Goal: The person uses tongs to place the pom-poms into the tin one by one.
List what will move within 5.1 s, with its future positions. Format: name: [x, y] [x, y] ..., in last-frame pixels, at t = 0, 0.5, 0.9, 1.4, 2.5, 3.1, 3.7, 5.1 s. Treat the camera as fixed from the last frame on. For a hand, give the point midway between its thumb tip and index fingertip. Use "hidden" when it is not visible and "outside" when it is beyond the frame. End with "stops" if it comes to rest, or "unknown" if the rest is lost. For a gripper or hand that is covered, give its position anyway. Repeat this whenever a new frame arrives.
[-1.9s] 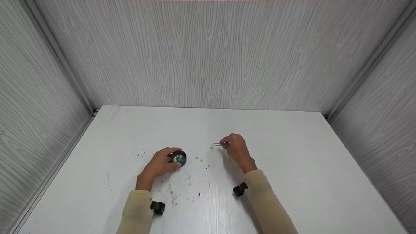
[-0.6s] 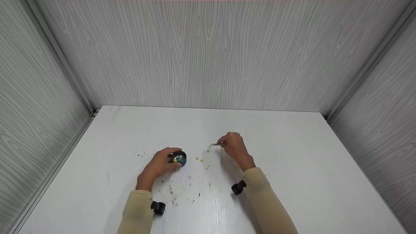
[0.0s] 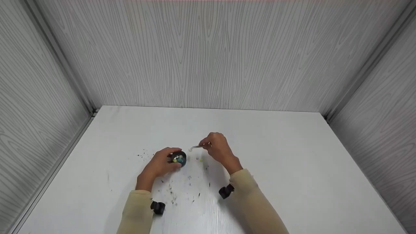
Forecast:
metal tweezers: [200, 146] [189, 151] [189, 151] [198, 149] [212, 156] [211, 156] [211, 156] [205, 155]
white pom-pom: [190, 150] [180, 155] [179, 157] [179, 157] hidden hidden hidden hidden
right hand: [199, 142] [188, 147] [187, 147] [196, 145] [210, 151] [210, 152] [210, 152] [204, 151]

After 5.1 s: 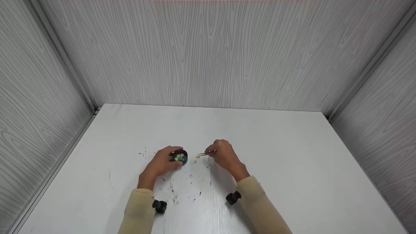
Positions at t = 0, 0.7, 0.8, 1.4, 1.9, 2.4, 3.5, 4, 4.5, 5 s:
metal tweezers: [206, 153] [205, 154] [204, 154] [196, 153] [196, 153] [197, 152] [225, 150] [234, 148] [239, 151] [241, 153]
small yellow pom-pom: [197, 157] [195, 156] [195, 156] [186, 155] [186, 155] [185, 156] hidden hidden hidden hidden
right hand: [205, 150] [203, 150] [203, 149] [195, 149] [194, 149] [196, 147] [222, 147] [230, 145] [236, 149] [238, 151]

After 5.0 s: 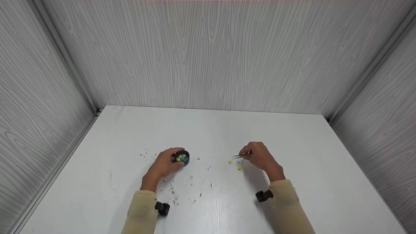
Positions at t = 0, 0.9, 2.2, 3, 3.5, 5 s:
metal tweezers: [241, 155] [241, 158] [238, 156] [229, 155] [216, 154] [195, 153]
small yellow pom-pom: [229, 162] [230, 162] [229, 159] [219, 158] [206, 156] [185, 157]
right hand: [239, 153] [238, 155] [237, 153] [227, 152] [214, 150] [194, 149]

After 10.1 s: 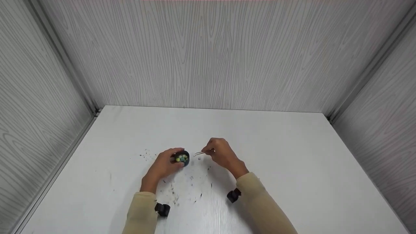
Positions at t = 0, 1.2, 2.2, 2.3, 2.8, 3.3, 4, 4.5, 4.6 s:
metal tweezers: [203, 152] [198, 154] [220, 151] [225, 151] [240, 155] [250, 159] [251, 163] stops
right hand: [202, 148] [196, 150] [217, 148] [221, 148] [235, 153] [245, 157] [248, 161] stops

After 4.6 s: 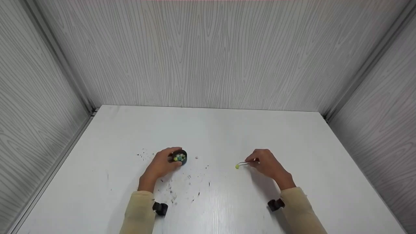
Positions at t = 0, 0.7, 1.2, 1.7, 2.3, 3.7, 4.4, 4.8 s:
metal tweezers: [248, 162] [248, 161] [247, 159] [245, 158] [238, 155] [208, 149] [199, 150] [195, 150]
larger yellow-green pom-pom: [237, 167] [237, 165] [236, 163] [234, 161] [227, 158] [197, 153] [188, 154] [185, 154]
right hand: [245, 160] [245, 159] [244, 157] [242, 155] [235, 152] [206, 146] [196, 146] [192, 147]

